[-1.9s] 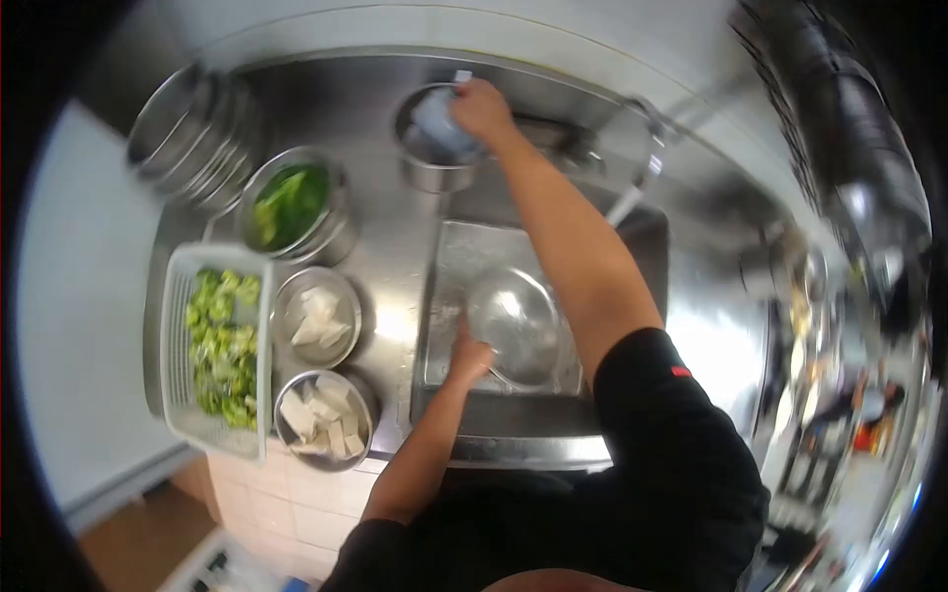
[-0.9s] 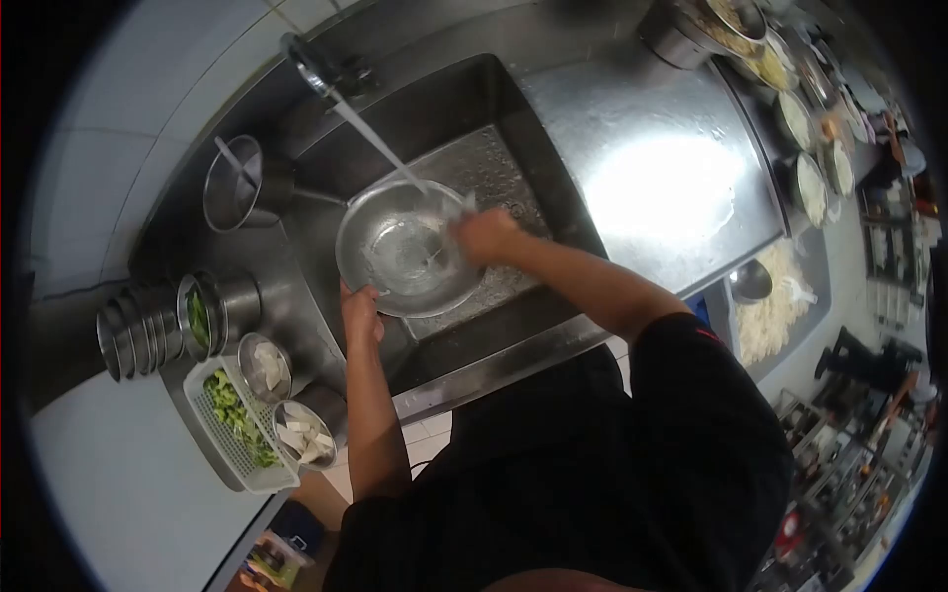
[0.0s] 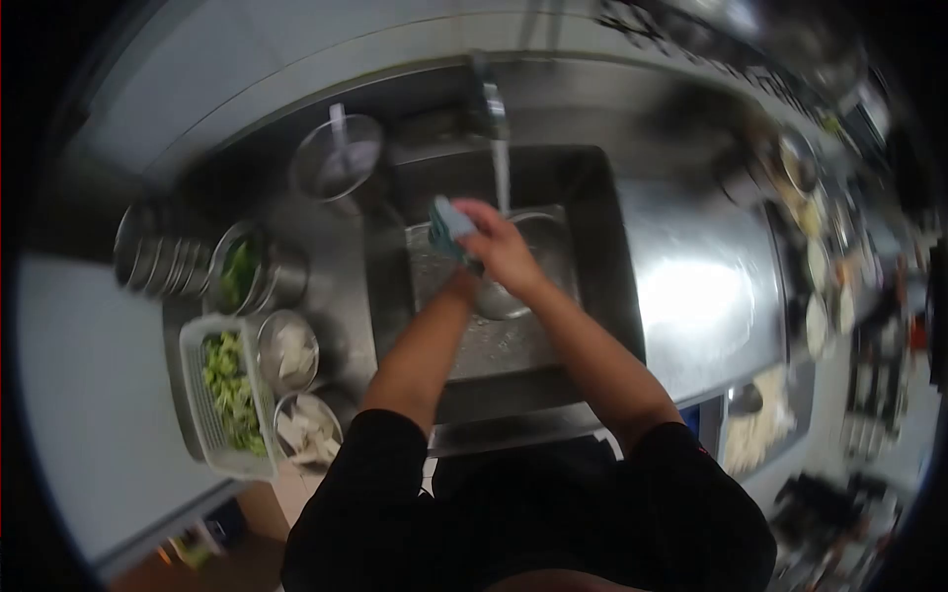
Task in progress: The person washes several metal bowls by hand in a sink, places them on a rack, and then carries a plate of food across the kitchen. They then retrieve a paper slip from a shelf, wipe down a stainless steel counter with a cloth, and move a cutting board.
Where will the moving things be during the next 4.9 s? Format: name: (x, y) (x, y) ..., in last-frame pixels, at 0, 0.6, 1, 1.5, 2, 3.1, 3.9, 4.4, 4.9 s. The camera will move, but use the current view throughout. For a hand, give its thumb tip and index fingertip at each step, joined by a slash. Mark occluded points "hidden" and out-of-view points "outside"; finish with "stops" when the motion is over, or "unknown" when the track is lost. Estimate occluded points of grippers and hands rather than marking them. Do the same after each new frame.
large steel bowl: (521, 266) (508, 254) (494, 231) (549, 233) (454, 247) (804, 332) hidden hidden hidden
blue-grey dishcloth: (449, 226) (340, 172) (340, 172) (340, 172) hidden hidden hidden hidden hidden
left hand: (486, 235)/(494, 225) (508, 198)/(501, 193) (431, 223)/(434, 209) (508, 184)/(500, 181) (404, 251)/(394, 240) (505, 99)/(519, 103) (550, 321)/(554, 293) (418, 543)/(415, 538) outside
right hand: (459, 236)/(452, 204) (504, 145)/(493, 139) (531, 223)/(527, 175) (580, 213)/(569, 188) (505, 260)/(497, 259) (825, 373)/(847, 344) (916, 228)/(904, 195) (435, 511)/(440, 510) outside

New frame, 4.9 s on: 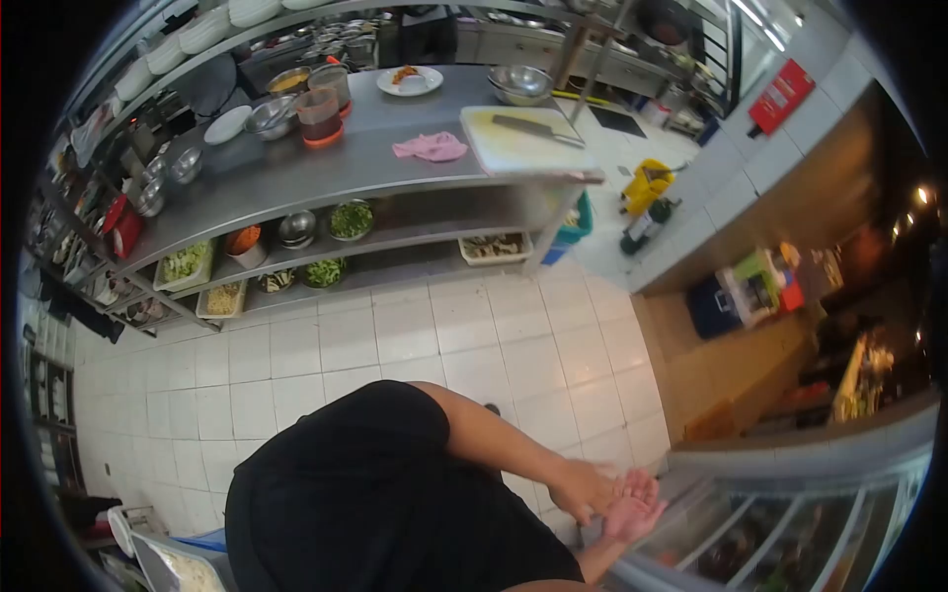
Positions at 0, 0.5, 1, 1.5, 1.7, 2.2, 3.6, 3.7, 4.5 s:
pink cloth: (430, 147) (432, 149) (424, 165) (440, 159) (440, 159) hidden hidden hidden hidden
white plate of food with a metal cup: (410, 80) (410, 80) (410, 80) (406, 80) (407, 82) (392, 112) (87, 317) (80, 329) hidden
left hand: (578, 517)/(609, 505) (454, 130)/(448, 126) (405, 134)/(407, 133) (251, 134)/(255, 139) (206, 150)/(209, 161) (172, 168)/(173, 169) (75, 389)/(79, 394) (70, 391)/(73, 396) (99, 509)/(101, 511)
right hand: (646, 496)/(645, 485) (580, 206)/(573, 213) (417, 121)/(419, 120) (425, 80)/(425, 85) (424, 87)/(425, 89) (404, 131)/(411, 128) (102, 315)/(104, 310) (92, 322)/(94, 317) unknown

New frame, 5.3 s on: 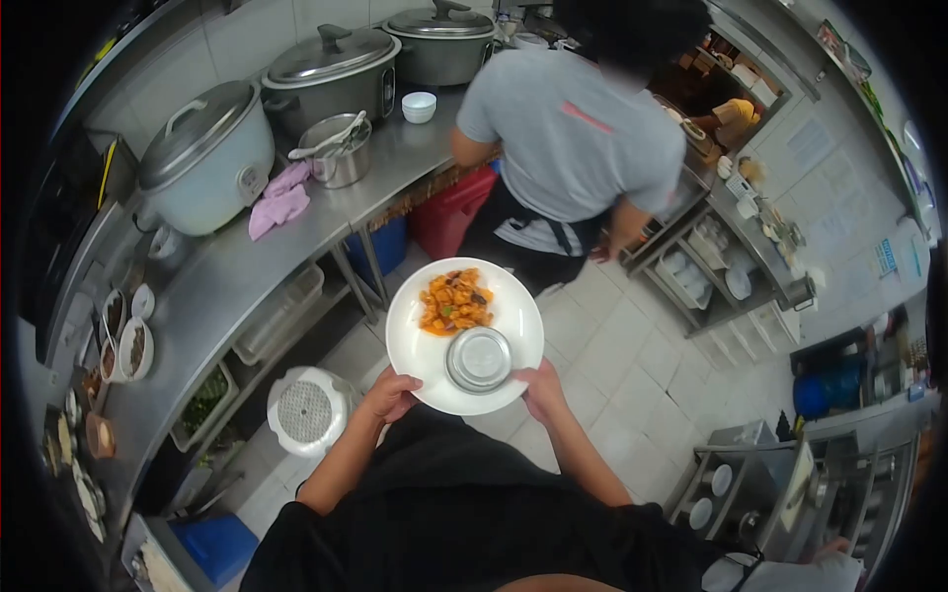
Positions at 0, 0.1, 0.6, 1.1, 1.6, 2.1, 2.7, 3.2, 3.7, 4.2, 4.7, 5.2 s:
white plate of food with a metal cup: (465, 336) (440, 267) (470, 105) (490, 90) (483, 90) hidden hidden hidden hidden hidden hidden hidden
left hand: (418, 385)/(428, 356) (400, 332)/(411, 306) (447, 151)/(451, 144) (473, 125)/(471, 126) (438, 197)/(445, 197) (425, 431)/(425, 429) outside outside unknown
right hand: (515, 373)/(513, 350) (494, 316)/(491, 298) (576, 357)/(581, 365) (673, 205)/(663, 210) (513, 146)/(514, 156) (392, 392)/(396, 404) outside outside outside unknown

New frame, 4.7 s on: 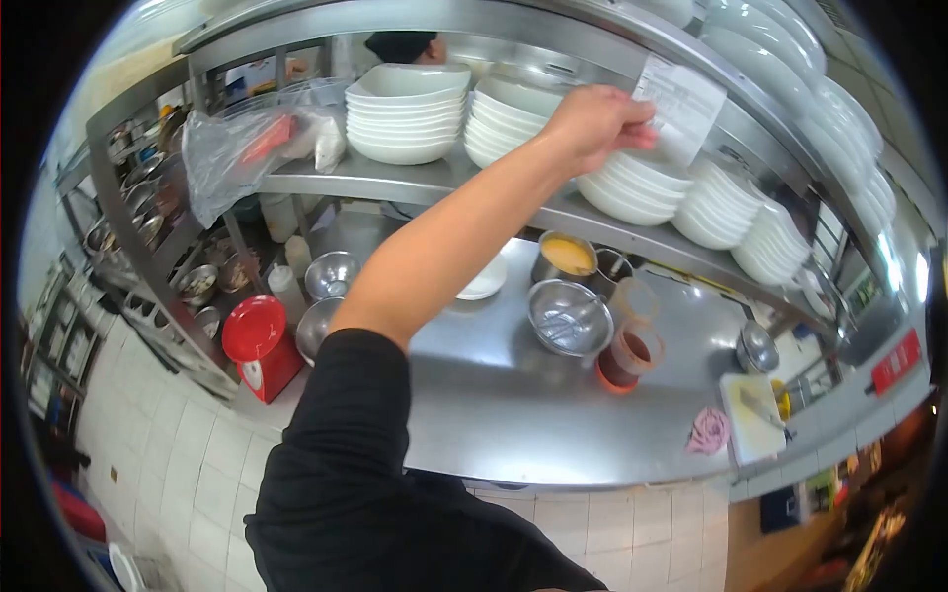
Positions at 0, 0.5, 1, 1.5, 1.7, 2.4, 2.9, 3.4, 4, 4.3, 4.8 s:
white paper slip: (677, 108) (690, 101) (384, 57) hidden hidden hidden hidden hidden hidden hidden hidden
left hand: (652, 104)/(650, 110) (651, 95)/(637, 89) (361, 55)/(369, 41) (318, 49)/(317, 40) (318, 57)/(309, 58) (270, 81)/(290, 62) (572, 524)/(572, 525) outside (695, 575)/(691, 577) (731, 523)/(726, 525) outside
right hand: (569, 554)/(565, 552) (604, 500)/(599, 497) (566, 501)/(562, 501) (558, 509)/(551, 510) (554, 510)/(549, 510) (540, 534)/(527, 550) (603, 563)/(600, 561) outside outside (716, 568)/(709, 572) (760, 498)/(750, 495)

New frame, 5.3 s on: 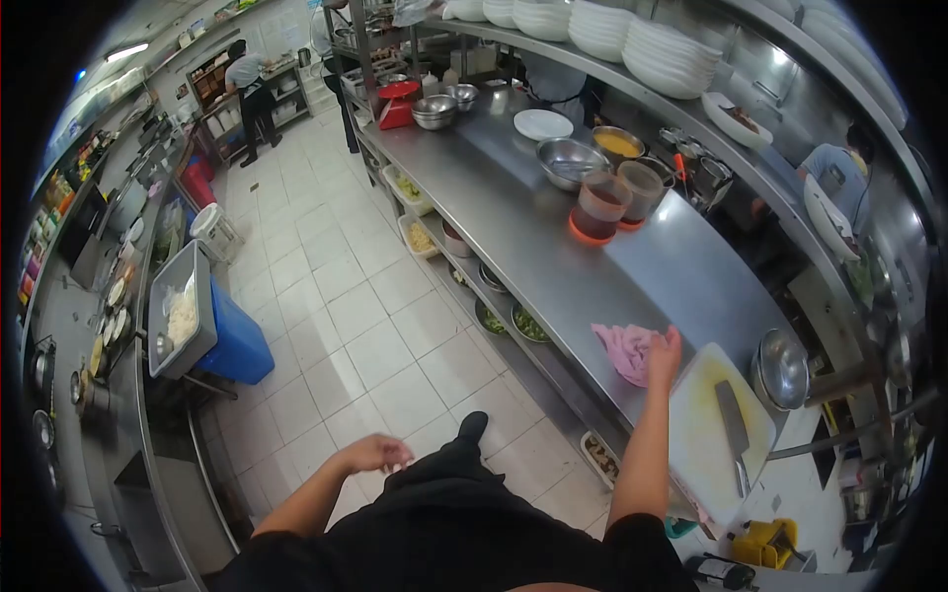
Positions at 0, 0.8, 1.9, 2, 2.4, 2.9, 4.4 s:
pink cloth: (630, 351) (647, 347) (694, 258) (692, 240) (746, 279) (723, 259) (744, 304)
left hand: (408, 460)/(411, 463) (638, 363)/(659, 350) (696, 268)/(702, 268) (695, 250)/(700, 248) (745, 289)/(749, 288) (722, 266)/(728, 266) (741, 309)/(749, 310)
right hand: (658, 341)/(667, 333) (626, 467)/(634, 460) (706, 425)/(719, 423) (705, 428)/(718, 426) (703, 421)/(717, 418) stops

